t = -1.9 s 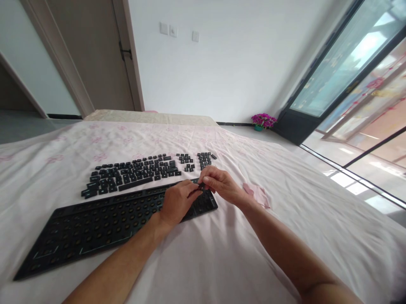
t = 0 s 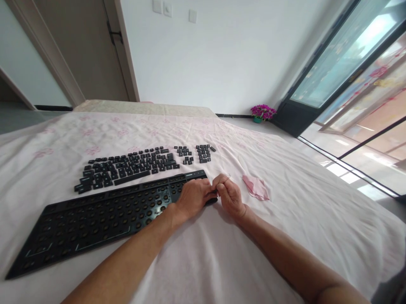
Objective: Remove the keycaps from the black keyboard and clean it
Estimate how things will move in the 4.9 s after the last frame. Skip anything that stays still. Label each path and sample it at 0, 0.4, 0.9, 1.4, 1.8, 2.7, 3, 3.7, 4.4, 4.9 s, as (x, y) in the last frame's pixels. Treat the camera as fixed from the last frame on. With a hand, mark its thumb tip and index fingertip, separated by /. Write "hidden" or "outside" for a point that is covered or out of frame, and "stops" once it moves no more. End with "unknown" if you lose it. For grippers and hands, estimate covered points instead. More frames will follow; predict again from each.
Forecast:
black keyboard: (114, 215) (114, 215) (114, 215) (114, 215) (114, 215) (114, 215) (114, 215) (114, 215) (124, 215) (97, 228)
black wire keycap puller: (214, 191) (212, 185) (199, 174) (184, 168) (187, 169) (190, 170) (194, 166) (229, 167) stops
long black keycap: hidden hidden (210, 179) (219, 164) (216, 159) stops
pink cleaning cloth: (256, 187) (256, 187) (256, 187) (256, 187) (256, 187) (256, 187) (256, 187) (256, 187) (239, 195) (172, 224)
left hand: (219, 193)/(213, 197) (215, 187)/(214, 189) (207, 179)/(209, 179) (195, 170)/(196, 169) (196, 172)/(198, 171) (198, 172)/(198, 174) (197, 172)/(199, 177) (111, 181)/(118, 179) (40, 206)/(45, 218) (35, 210)/(49, 209)
right hand: (220, 185)/(215, 192) (221, 180)/(213, 182) (208, 185)/(203, 177) (220, 169)/(217, 162) (218, 162)/(216, 156) (218, 162)/(215, 157) (216, 158)/(212, 152) (233, 156)/(232, 161) (249, 184)/(250, 178) unknown

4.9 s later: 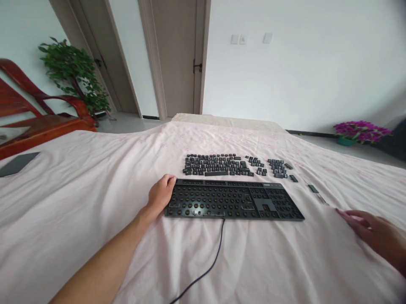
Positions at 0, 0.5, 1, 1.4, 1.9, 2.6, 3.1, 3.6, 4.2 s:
black keyboard: (230, 200) (224, 197) (220, 196) (217, 195) (218, 195) (223, 195) (225, 197) (230, 198) (242, 201)
pink cleaning cloth: (333, 211) (263, 193) (176, 194) (182, 179) (184, 188) (190, 183) (194, 176) (235, 173) (302, 182)
left hand: (174, 178)/(176, 181) (173, 177)/(175, 178) (173, 175)/(176, 176) (172, 174)/(176, 176) (172, 174)/(175, 176) (172, 174)/(175, 176) (172, 175)/(175, 176) (172, 175)/(175, 175) (172, 176)/(172, 173)

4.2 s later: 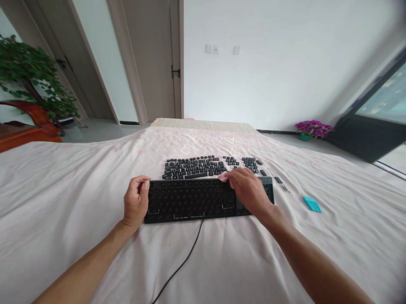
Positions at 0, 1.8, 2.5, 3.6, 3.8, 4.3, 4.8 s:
black keyboard: (208, 199) (200, 206) stops
pink cleaning cloth: (224, 177) (251, 192) (235, 197) (237, 195) (242, 191) (241, 190) (240, 183)
left hand: (147, 183)/(148, 180) (157, 187)/(158, 189) (165, 184)/(165, 188) stops
right hand: (233, 179)/(223, 180) (251, 190)/(249, 189) (242, 194)/(232, 197) (239, 192)/(238, 195) (243, 189)/(242, 193) (248, 187)/(240, 193) (245, 182)/(241, 186)

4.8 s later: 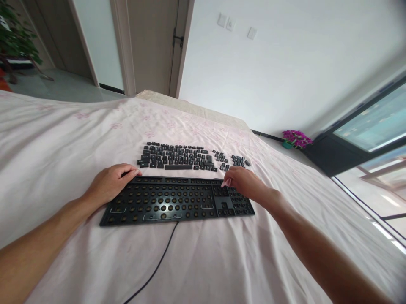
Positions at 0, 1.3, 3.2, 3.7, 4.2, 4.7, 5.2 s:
black keyboard: (176, 199) (176, 201) (168, 203) (171, 201) (172, 201) stops
pink cleaning cloth: (226, 182) (219, 180) (247, 203) stops
white brush with teal bristles: (288, 210) (288, 210) (285, 209) (268, 175) (253, 175) (251, 176) (244, 181)
right hand: (232, 183)/(227, 186) (223, 181)/(221, 183) (280, 201)/(288, 203) (264, 175)/(260, 176) (248, 178)/(246, 180) (247, 178)/(249, 185) (239, 183)/(238, 186)

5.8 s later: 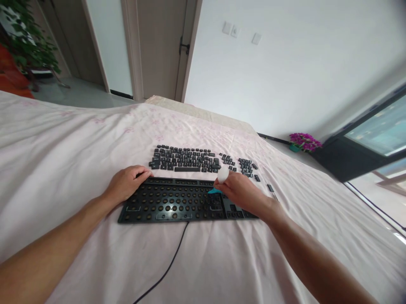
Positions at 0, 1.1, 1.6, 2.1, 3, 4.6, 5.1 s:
white brush with teal bristles: (220, 180) (165, 166) (155, 172) (143, 180) (166, 203) (243, 175) (240, 174)
left hand: (150, 173)/(151, 177) (143, 166)/(150, 170) (139, 164)/(148, 167) (139, 164)/(148, 168) (141, 166)/(149, 170) (146, 169)/(150, 169) (146, 170)/(149, 170)
right hand: (216, 184)/(215, 188) (165, 174)/(165, 178) unknown

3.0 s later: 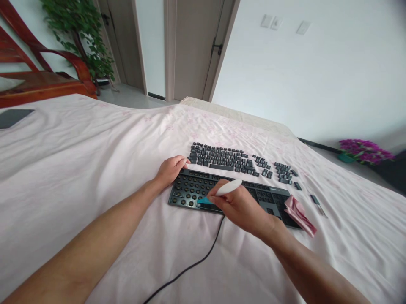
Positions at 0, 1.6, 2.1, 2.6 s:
white brush with teal bristles: (219, 193) (297, 179) (292, 178) (310, 184)
right hand: (214, 196)/(211, 200) (279, 182)/(273, 184) (276, 182)/(272, 185) (290, 186)/(286, 190)

